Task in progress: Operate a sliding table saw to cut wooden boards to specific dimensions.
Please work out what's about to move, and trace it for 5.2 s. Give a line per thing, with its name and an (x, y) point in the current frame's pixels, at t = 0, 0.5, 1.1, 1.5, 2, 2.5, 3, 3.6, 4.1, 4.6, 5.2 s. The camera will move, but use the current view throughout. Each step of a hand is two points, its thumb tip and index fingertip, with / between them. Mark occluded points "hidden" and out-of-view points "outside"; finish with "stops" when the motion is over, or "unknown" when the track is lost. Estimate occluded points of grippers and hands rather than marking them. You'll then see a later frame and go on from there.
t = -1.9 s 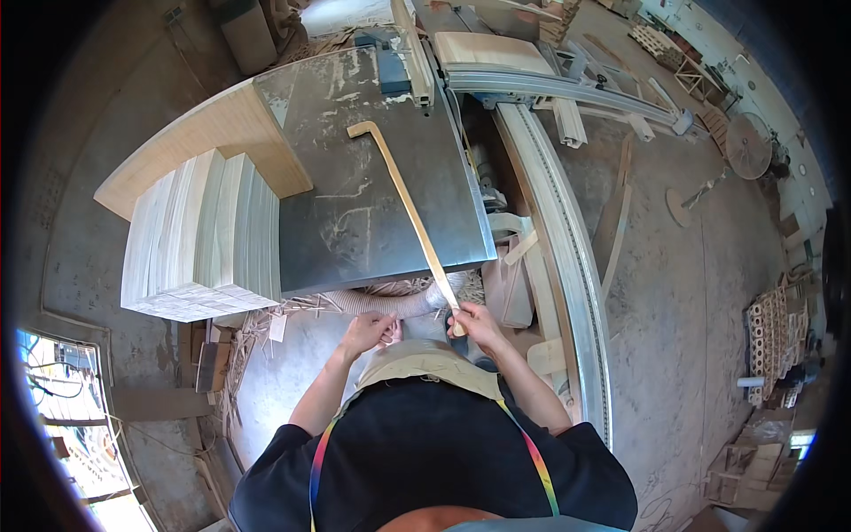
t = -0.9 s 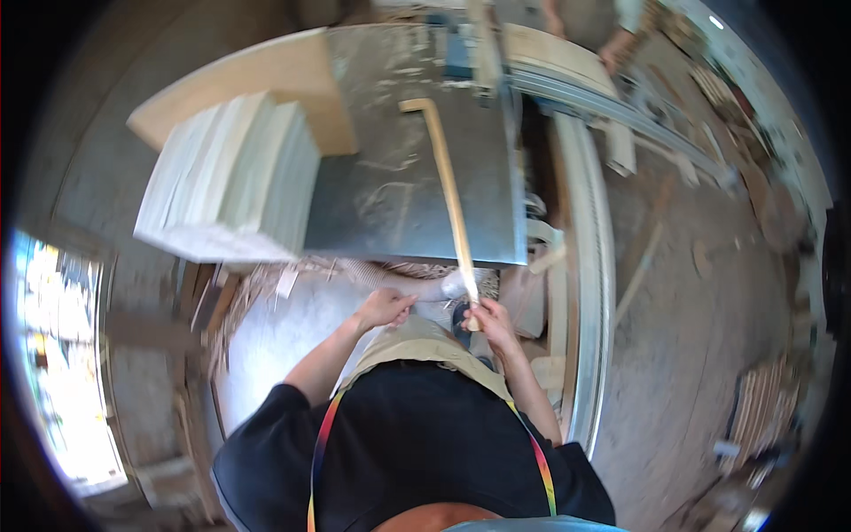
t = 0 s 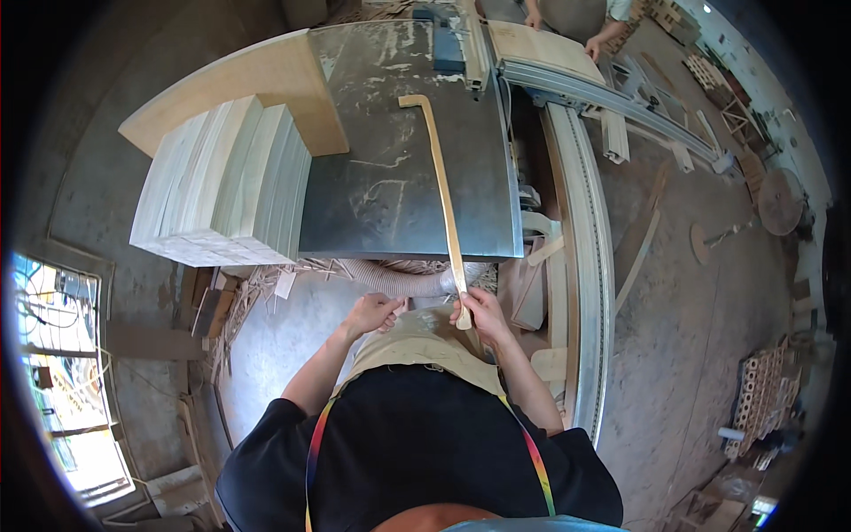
hooked wooden push stick: (444, 197) (445, 198) (443, 197) (443, 195) (443, 193) (443, 192) (443, 189) (443, 186) (449, 172) (515, 90) (493, 62)
left hand: (401, 300)/(394, 316) (401, 302)/(394, 318) (404, 300)/(396, 316) (411, 300)/(402, 316) (412, 299)/(403, 314) (410, 299)/(401, 317) (409, 298)/(399, 315) (413, 294)/(402, 311) (415, 289)/(404, 305) (403, 281)/(395, 299) (373, 259)/(368, 279)
right hand: (465, 295)/(458, 295) (464, 299)/(458, 300) (464, 298)/(458, 296) (466, 297)/(460, 296) (466, 296)/(458, 295) (463, 297)/(456, 296) (462, 293)/(454, 290) (463, 290)/(456, 287) (474, 272)/(466, 263) (521, 171)/(530, 148) (505, 102)/(507, 88)

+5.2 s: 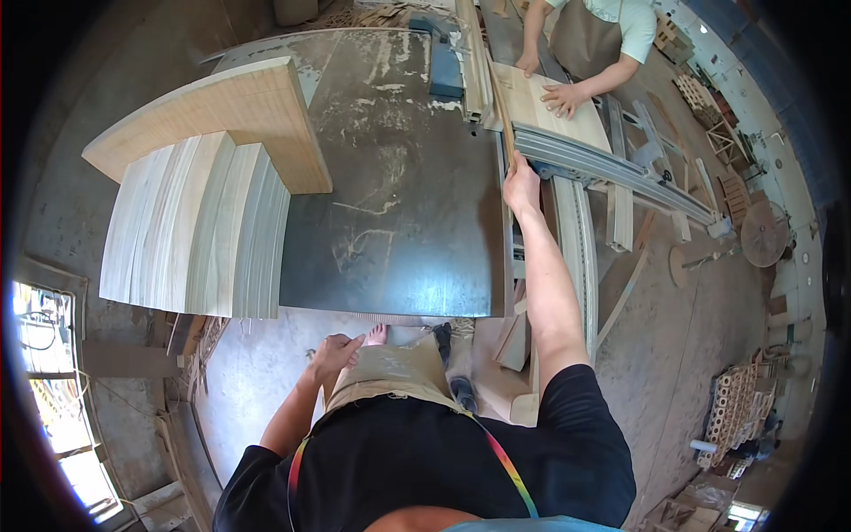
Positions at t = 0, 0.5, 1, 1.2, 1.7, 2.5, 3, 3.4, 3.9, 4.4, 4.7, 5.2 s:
hooked wooden push stick: (505, 120) (502, 175) (501, 255) (502, 310) (517, 336) (451, 335) (461, 355) (529, 322) (563, 251) (547, 208) (533, 227) (524, 253)
bundle of pale wood strips: hidden (493, 129) (495, 184) (496, 249) (480, 299) (321, 327) (312, 313) (324, 292) stops
left hand: (361, 338)/(355, 355) (389, 343)/(380, 360) (454, 329)/(449, 343) (481, 330)/(484, 341) (489, 368)/(488, 364) (318, 428)/(326, 420) (310, 407)/(315, 395) (331, 405)/(342, 407) (347, 410)/(353, 422) (380, 416)/(373, 427) (399, 403)/(388, 412) (461, 360)/(456, 375)
right hand: (513, 170)/(517, 152) (501, 243)/(507, 222) (493, 349)/(502, 328) (495, 424)/(507, 406) (522, 457)/(530, 441) (482, 424)/(481, 403) (487, 442)/(489, 422) (527, 428)/(534, 408) (556, 332)/(564, 313) (548, 264)/(553, 244) (531, 292)/(538, 273) (521, 339)/(529, 318)

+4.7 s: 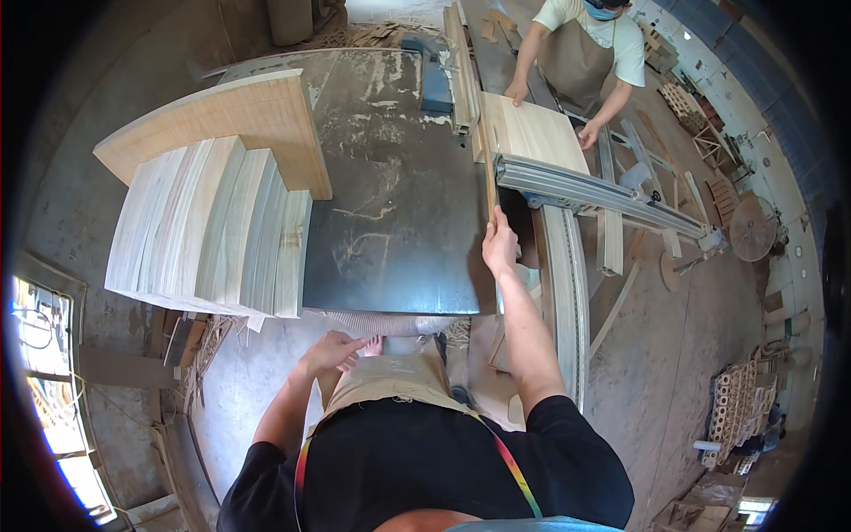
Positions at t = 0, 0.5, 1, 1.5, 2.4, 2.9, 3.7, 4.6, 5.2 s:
hooked wooden push stick: (488, 166) (481, 189) (487, 268) (536, 237) (472, 244) (465, 241) (453, 221) (494, 159) (476, 108)
bundle of pale wood strips: hidden (476, 157) (482, 239) (465, 248) (360, 221) (349, 217) (305, 225) (290, 214) (290, 221)
left hand: (364, 342)/(354, 357) (425, 295)/(422, 315) (484, 263)/(495, 285) (468, 289)/(466, 301) (344, 283)/(370, 284) (336, 270)/(364, 276) (293, 272)/(306, 282) (285, 245)/(300, 277) (282, 250)/(293, 275)
right hand: (492, 228)/(497, 211) (486, 272)/(492, 252) (498, 399)/(506, 380) (541, 366)/(548, 348) (501, 339)/(500, 321) (495, 339)/(495, 323) (492, 325)/(490, 309) (510, 273)/(513, 253) (489, 164)/(492, 151)

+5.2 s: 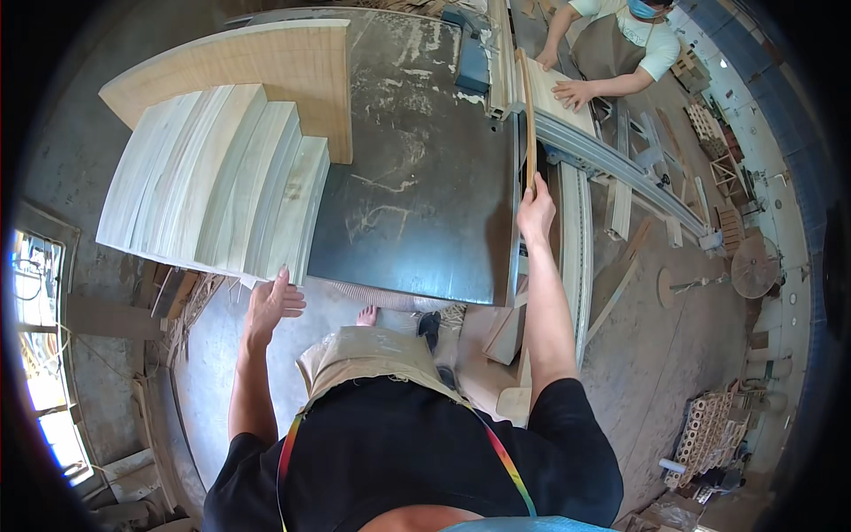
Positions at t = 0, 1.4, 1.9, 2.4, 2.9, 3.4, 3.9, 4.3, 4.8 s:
hooked wooden push stick: (531, 122) (510, 229) (499, 302) (519, 276) (465, 290) (468, 297) (555, 275) (563, 208) (552, 157)
bundle of pale wood strips: hidden (521, 187) (505, 257) (446, 315) (247, 336) (237, 308) (237, 203) (254, 134) (254, 134)
left hand: (285, 270)/(297, 293) (472, 297)/(467, 310) (497, 294)/(499, 302) (416, 353)/(413, 356) (220, 383)/(247, 377) (217, 377)/(246, 377) (240, 366)/(256, 376) (279, 385)/(275, 387) (346, 382)/(339, 387)
right hand: (531, 192)/(537, 176) (489, 336)/(501, 316) (484, 430)/(492, 414) (506, 401)/(513, 381) (473, 390)/(477, 370) (472, 402)/(478, 383) (520, 379)/(532, 360) (546, 295)/(556, 278) (548, 210)/(555, 194)

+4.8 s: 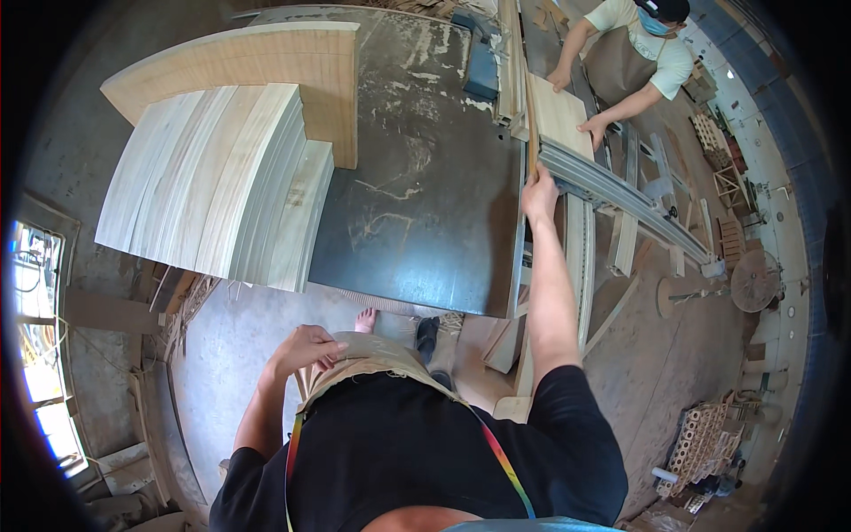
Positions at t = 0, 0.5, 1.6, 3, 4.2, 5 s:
hooked wooden push stick: (533, 130) (516, 150) (542, 217) (483, 246) (540, 138) (525, 157)
bundle of pale wood strips: hidden (511, 117) (491, 216) (305, 186) (334, 142) (334, 142)
left hand: (341, 346)/(333, 354) (407, 283)/(398, 289) (504, 238)/(501, 252) (292, 286)/(309, 300) (353, 310)/(346, 318) (467, 228)/(461, 245)
right hand: (534, 179)/(539, 165) (511, 211)/(518, 195) (528, 350)/(537, 333) (492, 364)/(496, 346) (539, 185)/(544, 171) (519, 222)/(527, 205)

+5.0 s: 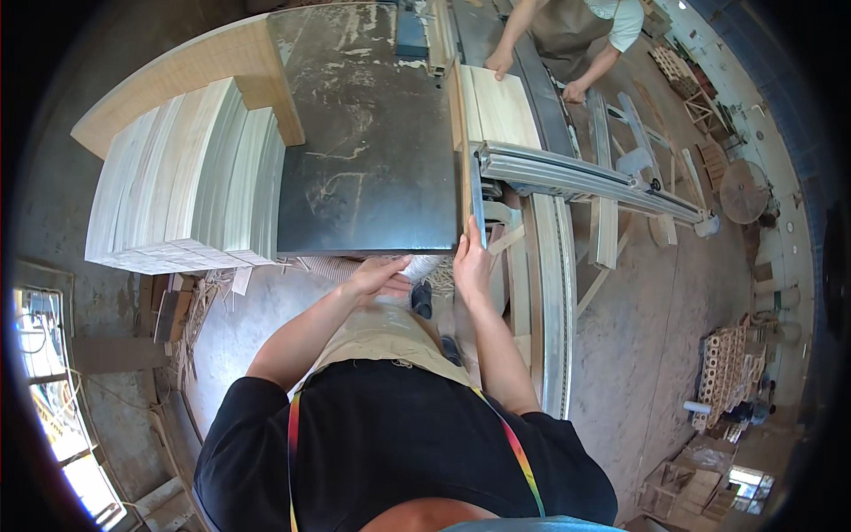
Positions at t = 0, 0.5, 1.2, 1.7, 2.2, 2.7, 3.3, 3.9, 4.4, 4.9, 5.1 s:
hooked wooden push stick: (464, 160) (478, 239) (474, 216) (437, 245) (442, 256) (529, 187) (499, 117) (484, 151) (481, 168) (496, 232) (515, 210)
bundle of pale wood strips: (464, 109) (475, 196) (393, 234) (250, 237) (254, 224) (256, 166) stops
bundle of pale wood strips: hidden hidden hidden hidden hidden hidden hidden (480, 107) (482, 121) (493, 207) (481, 216)
left hand: (407, 261)/(406, 275) (472, 239)/(479, 252) (372, 331)/(378, 330) (241, 361)/(259, 361) (243, 374)/(254, 366) (301, 361)/(311, 361) (307, 351)/(311, 350) (361, 308)/(364, 312) (450, 238)/(451, 252) (489, 245)/(495, 261) (470, 259)/(470, 270)
right hand: (466, 241)/(474, 218) (482, 374)/(488, 358) (495, 334)/(498, 313) (465, 347)/(466, 326) (470, 360)/(473, 340) (518, 285)/(527, 265) (507, 170)/(513, 152) (485, 215)/(492, 195) (481, 268)/(490, 246) (504, 371)/(511, 354) (522, 349)/(529, 331)

